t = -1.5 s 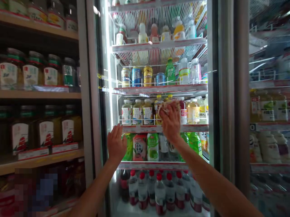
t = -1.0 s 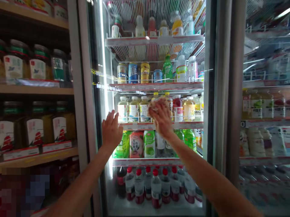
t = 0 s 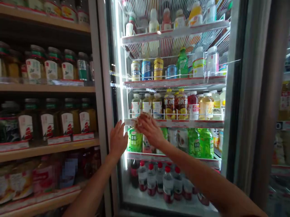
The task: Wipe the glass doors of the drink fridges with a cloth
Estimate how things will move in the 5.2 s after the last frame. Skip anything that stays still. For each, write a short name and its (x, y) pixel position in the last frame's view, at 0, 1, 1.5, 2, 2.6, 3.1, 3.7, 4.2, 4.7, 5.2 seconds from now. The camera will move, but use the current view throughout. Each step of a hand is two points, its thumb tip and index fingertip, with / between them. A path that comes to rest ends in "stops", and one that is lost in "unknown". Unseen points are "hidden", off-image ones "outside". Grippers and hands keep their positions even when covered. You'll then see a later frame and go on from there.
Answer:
brown and cream patterned cloth: (142, 122) (162, 160) (190, 163) (222, 153) (209, 153) (179, 157) (150, 146) (138, 153) (121, 143) (126, 133)
left hand: (126, 132)/(126, 123) (145, 162)/(144, 149) (165, 170)/(166, 157) (176, 173)/(177, 160) (173, 177)/(175, 164) unknown
right hand: (146, 129)/(139, 124) (166, 163)/(158, 159) (191, 168)/(183, 164) (217, 163)/(212, 154) (204, 165)/(198, 157) (179, 163)/(173, 157) (151, 156)/(145, 150) (138, 159)/(131, 155) (122, 150)/(116, 147) (129, 142)/(121, 139)

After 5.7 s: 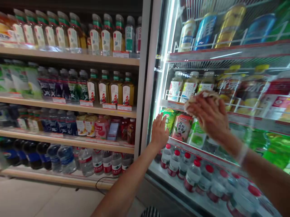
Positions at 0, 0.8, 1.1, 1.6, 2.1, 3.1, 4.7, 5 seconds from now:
brown and cream patterned cloth: (202, 101) (238, 128) (254, 135) (271, 143) outside (203, 98) (182, 94) (191, 101)
left hand: (166, 129)/(167, 117) (198, 134)/(201, 119) (208, 137)/(210, 122) (212, 139)/(219, 124) (200, 134)/(202, 118) (170, 127)/(169, 115) (184, 105)/(184, 95) (190, 114)/(194, 103)
right hand: (193, 118)/(189, 109) (233, 137)/(229, 125) (248, 141)/(253, 130) (271, 148)/(279, 136) (259, 134)/(270, 120) (196, 116)/(192, 103) unknown

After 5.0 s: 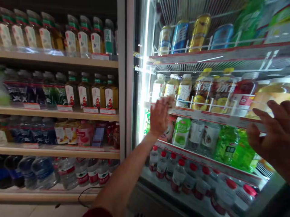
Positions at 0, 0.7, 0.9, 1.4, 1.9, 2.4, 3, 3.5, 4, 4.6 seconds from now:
brown and cream patterned cloth: (167, 102) (160, 100) (180, 109) (166, 101) (155, 90) (146, 79) (162, 71) (175, 67) (195, 72) (219, 82)
left hand: (167, 115)/(169, 104) (164, 113)/(163, 101) (174, 117)/(179, 108) (164, 111)/(166, 101) (161, 105)/(162, 93) (153, 87)/(148, 79) (165, 84)/(164, 73) (174, 80)/(177, 66) (189, 87)/(196, 74) (197, 91)/(209, 83)
right hand: (250, 124)/(255, 107) (251, 124)/(256, 108) (251, 124)/(256, 108) (250, 125)/(256, 108) (251, 124)/(260, 108) (252, 121)/(257, 105) (245, 107)/(253, 86) (243, 107)/(249, 89) (245, 106)/(251, 90) (245, 108)/(250, 91)

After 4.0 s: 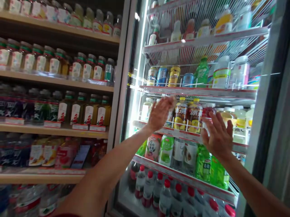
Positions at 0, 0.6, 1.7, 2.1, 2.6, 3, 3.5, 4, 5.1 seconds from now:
brown and cream patterned cloth: (169, 102) (184, 110) (233, 110) (186, 120) (185, 126) (193, 127) (181, 137) (179, 147) (238, 159)
left hand: (166, 112)/(170, 104) (171, 116)/(179, 110) (155, 123)/(152, 111) (157, 124)/(152, 112) unknown
right hand: (202, 129)/(202, 118) (202, 130)/(202, 119) (216, 119)/(214, 109) (184, 131)/(178, 121) (185, 139)/(179, 129) (190, 141)/(186, 129) (184, 149)/(177, 138) (180, 157)/(174, 147) (224, 171)/(225, 156)

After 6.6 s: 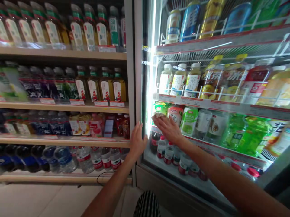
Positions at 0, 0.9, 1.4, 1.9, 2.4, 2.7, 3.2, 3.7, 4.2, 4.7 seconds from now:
brown and cream patterned cloth: (159, 118) (220, 121) (254, 137) (284, 171) outside (236, 147) (183, 130) (167, 106) (149, 111) (155, 118)
left hand: (145, 135)/(144, 124) (181, 143)/(182, 129) (202, 154)/(207, 141) (224, 165)/(234, 155) (215, 166)/(223, 156) (198, 159)/(204, 149) (169, 146)/(170, 135) (152, 139)/(151, 128) (143, 136)/(141, 124) (147, 132)/(146, 120)
right hand: (162, 129)/(153, 122) (210, 138)/(208, 126) (236, 149)/(239, 137) (262, 171)/(277, 162) (270, 175)/(287, 167) (232, 156)/(232, 145) (185, 140)/(176, 132) (166, 123)/(160, 114) (152, 124)/(145, 116) (158, 126)/(150, 118)

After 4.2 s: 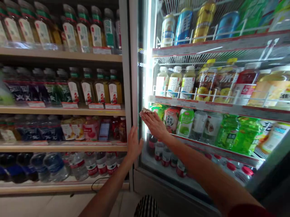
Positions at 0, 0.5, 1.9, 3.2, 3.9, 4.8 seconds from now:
brown and cream patterned cloth: (145, 113) (151, 120) (200, 130) hidden (157, 124) (202, 131)
left hand: (140, 138)/(138, 127) (144, 134)/(143, 123) (176, 134)/(176, 121) (180, 141)/(181, 128) (148, 136)/(144, 125) (170, 142)/(170, 129)
right hand: (148, 126)/(141, 118) (155, 127)/(147, 120) (200, 139)/(193, 131) unknown

